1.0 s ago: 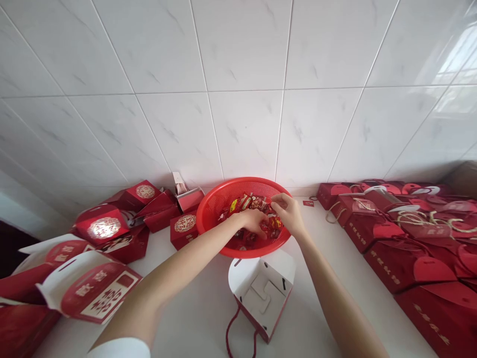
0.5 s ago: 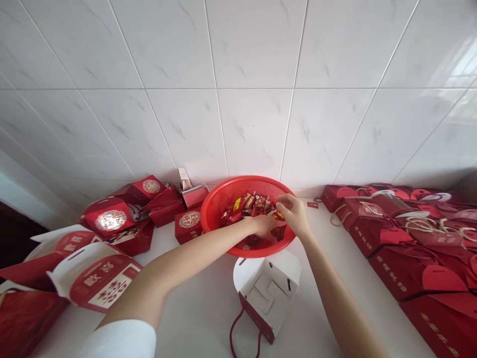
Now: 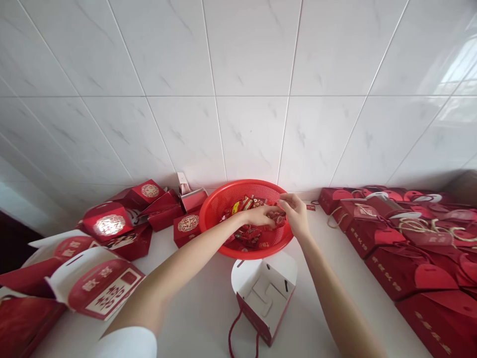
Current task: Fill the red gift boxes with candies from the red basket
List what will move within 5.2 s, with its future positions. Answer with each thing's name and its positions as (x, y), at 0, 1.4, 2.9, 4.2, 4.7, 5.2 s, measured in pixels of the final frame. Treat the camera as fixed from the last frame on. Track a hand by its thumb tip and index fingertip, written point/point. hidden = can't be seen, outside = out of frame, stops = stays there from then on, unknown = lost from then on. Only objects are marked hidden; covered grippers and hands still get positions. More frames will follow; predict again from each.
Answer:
left hand: (273, 227)/(286, 222) (276, 197)/(284, 195) (239, 226)/(247, 215) (250, 220)/(246, 215) (247, 214)/(246, 216) (250, 211)/(249, 210)
right hand: (279, 199)/(279, 197) (279, 193)/(275, 198) (271, 205)/(271, 202) stops

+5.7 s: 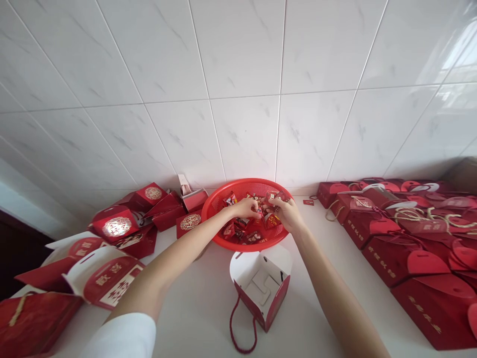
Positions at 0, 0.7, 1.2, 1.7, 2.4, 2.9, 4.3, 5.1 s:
red gift box with rounded flaps and cord handle: (262, 288) (262, 288) (262, 288) (262, 288) (267, 301) (270, 320) (305, 325) outside
handful of red wrapped candies: (274, 200) (282, 201) (273, 238) (266, 320) (266, 320) (266, 320) hidden hidden
left hand: (259, 220)/(256, 214) (261, 222)/(262, 213) (258, 275)/(262, 247) (238, 274)/(242, 258) (247, 305)/(250, 273) (254, 331)/(262, 276) (304, 317)/(312, 300) (274, 315)/(278, 290)
right hand: (267, 199)/(270, 199) (271, 201)/(269, 202) (263, 252)/(264, 254) (265, 260)/(263, 253) (294, 294)/(294, 281) outside/(280, 327) (291, 341)/(299, 289) outside

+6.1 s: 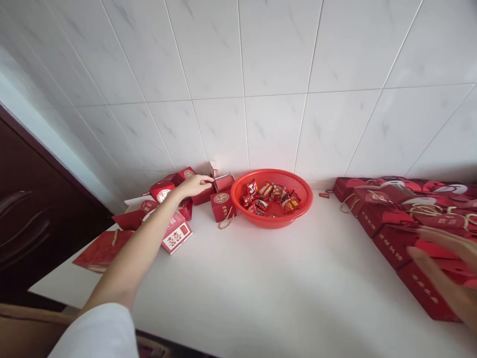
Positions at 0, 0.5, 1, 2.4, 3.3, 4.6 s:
red gift box with printed panel and square lid flap: (222, 183) (224, 172) (275, 242) (284, 269) (283, 265) (278, 251)
left hand: (211, 185)/(214, 184) (215, 164)/(216, 170) (267, 208)/(261, 222) (257, 238)/(273, 245) (280, 299)/(279, 245) (259, 219)/(267, 206)
right hand: (415, 248)/(418, 228) (339, 238)/(332, 232) (303, 212)/(299, 206) (304, 259)/(304, 260) (308, 268)/(293, 236) (276, 193)/(276, 192)

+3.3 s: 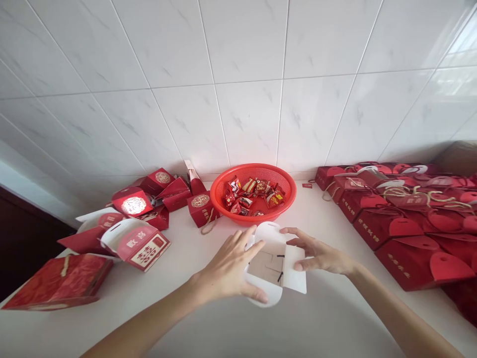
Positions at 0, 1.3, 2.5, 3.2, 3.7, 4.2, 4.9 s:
red gift box with printed panel and square lid flap: (270, 266) (264, 248) stops
left hand: (268, 305)/(265, 245) (244, 219)/(251, 204) (252, 201)/(256, 201) (249, 205)/(258, 206) (248, 220)/(254, 219) (262, 190)/(257, 188) (256, 180)/(262, 182)
right hand: (295, 268)/(279, 233) (258, 190)/(259, 189) (263, 187)/(263, 186) (263, 188)/(263, 187) (264, 188)/(263, 188) (261, 192)/(262, 185) (264, 181)/(274, 187)

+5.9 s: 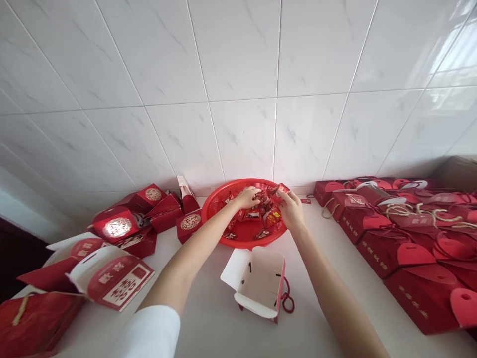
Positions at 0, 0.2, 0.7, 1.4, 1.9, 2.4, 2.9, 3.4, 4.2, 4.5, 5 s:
left hand: (261, 203)/(263, 196) (256, 213)/(258, 211) (248, 202)/(248, 205) (250, 209)/(252, 208) (255, 213)/(254, 210) (259, 191)/(256, 200) (260, 191)/(254, 201) (259, 200)/(262, 198) (254, 208)/(260, 209) (261, 210)/(272, 211) (262, 222)/(273, 218)

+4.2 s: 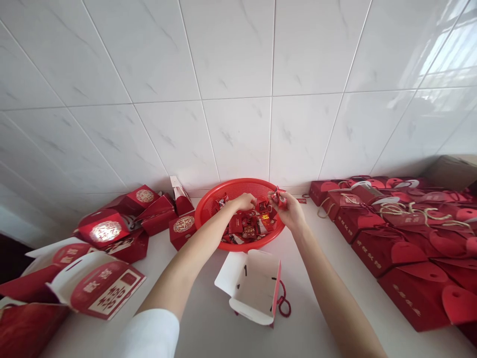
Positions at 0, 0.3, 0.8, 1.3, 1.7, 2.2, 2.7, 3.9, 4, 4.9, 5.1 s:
handful of red wrapped candies: (278, 198) (278, 199) (278, 199) (277, 198) (277, 198) (279, 198) (278, 199) (270, 198) (268, 203) (255, 248) (253, 297)
left hand: (250, 209)/(256, 210) (257, 211)/(269, 212) (258, 223)/(269, 219) (270, 228)/(269, 225) (268, 214)/(266, 216) (225, 233)/(234, 235) (225, 217)/(233, 219) (245, 223)/(237, 217) (249, 233)/(241, 224) (253, 263)/(257, 260) (242, 259)/(243, 264)
right hand: (277, 191)/(280, 192) (278, 191)/(281, 192) (278, 192)/(280, 191) (277, 192)/(280, 192) (278, 192)/(281, 192) (277, 192)/(281, 194) (277, 192)/(281, 194) (265, 200)/(265, 195) (264, 206)/(264, 200) (256, 257)/(245, 255) (253, 260)/(244, 261)

